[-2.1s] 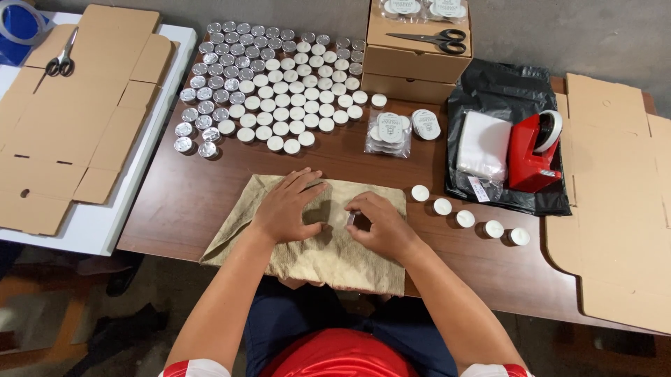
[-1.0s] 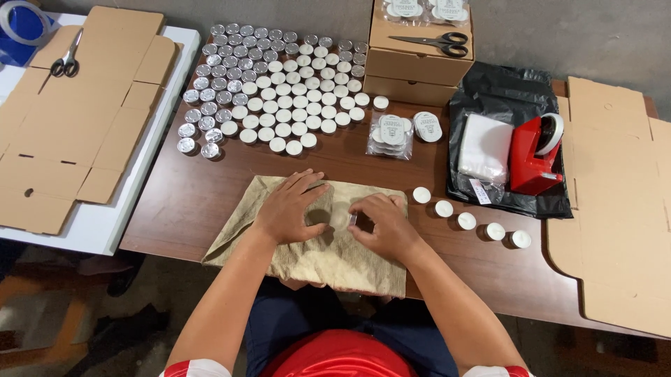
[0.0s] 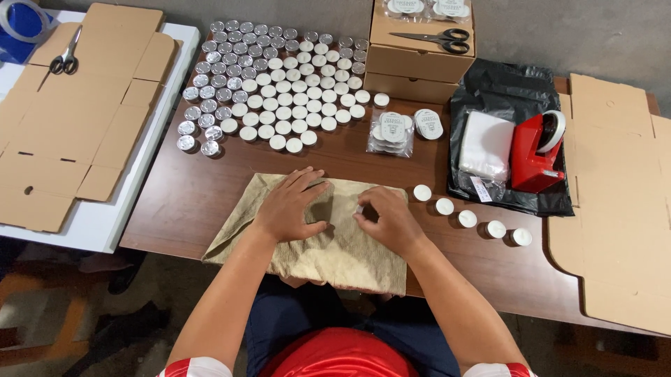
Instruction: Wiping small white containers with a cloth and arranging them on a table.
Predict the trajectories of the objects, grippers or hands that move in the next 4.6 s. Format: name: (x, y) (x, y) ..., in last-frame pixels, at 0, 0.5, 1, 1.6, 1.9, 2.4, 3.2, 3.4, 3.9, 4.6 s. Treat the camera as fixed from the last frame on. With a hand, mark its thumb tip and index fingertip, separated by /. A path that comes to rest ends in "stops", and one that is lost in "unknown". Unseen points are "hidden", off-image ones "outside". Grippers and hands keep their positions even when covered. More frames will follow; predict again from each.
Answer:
white tealight candle: (360, 210) (365, 206) (421, 212) stops
white tealight candle: (445, 206) (445, 206) (445, 206) (445, 206) (445, 206) (443, 199) (438, 194) stops
white tealight candle: (468, 219) (468, 219) (468, 219) (468, 219) (465, 214) (461, 208) (455, 200) stops
white tealight candle: (496, 229) (496, 229) (496, 229) (496, 229) hidden hidden hidden (497, 226) (443, 214) (438, 210)
white tealight candle: (521, 237) (521, 237) (521, 237) (521, 237) (521, 237) (521, 237) (521, 237) (521, 237) (521, 237) (470, 232)
right hand: (358, 218)/(359, 206) (361, 214)/(364, 202) (415, 218)/(417, 204) (466, 229)/(484, 202) (455, 218)/(458, 202) (448, 209)/(452, 201) (461, 208)/(461, 203) (488, 224)/(500, 206) (443, 223)/(446, 219) (463, 240)/(472, 226)

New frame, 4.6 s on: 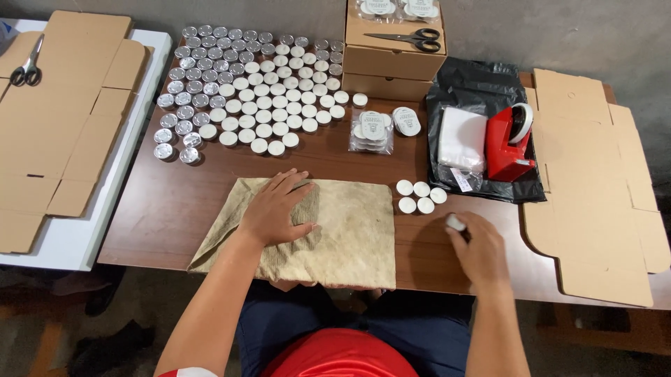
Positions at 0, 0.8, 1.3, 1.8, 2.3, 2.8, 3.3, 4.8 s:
white tealight candle: (455, 223) (439, 211) stops
white tealight candle: (309, 125) (309, 125) (309, 125) (316, 154) (341, 224) (340, 222) (340, 224) (335, 233)
left hand: (315, 226)/(314, 187) (316, 228)/(315, 189) (317, 227)/(310, 191) (317, 227)/(314, 188) (322, 233)/(316, 188) (321, 240)/(317, 187) stops
right hand: (449, 231)/(456, 218) (427, 216)/(442, 201) (330, 145)/(318, 127) (320, 162)/(318, 149) (341, 234)/(336, 216) (335, 233)/(333, 218) (337, 235)/(331, 218) (333, 242)/(326, 230)

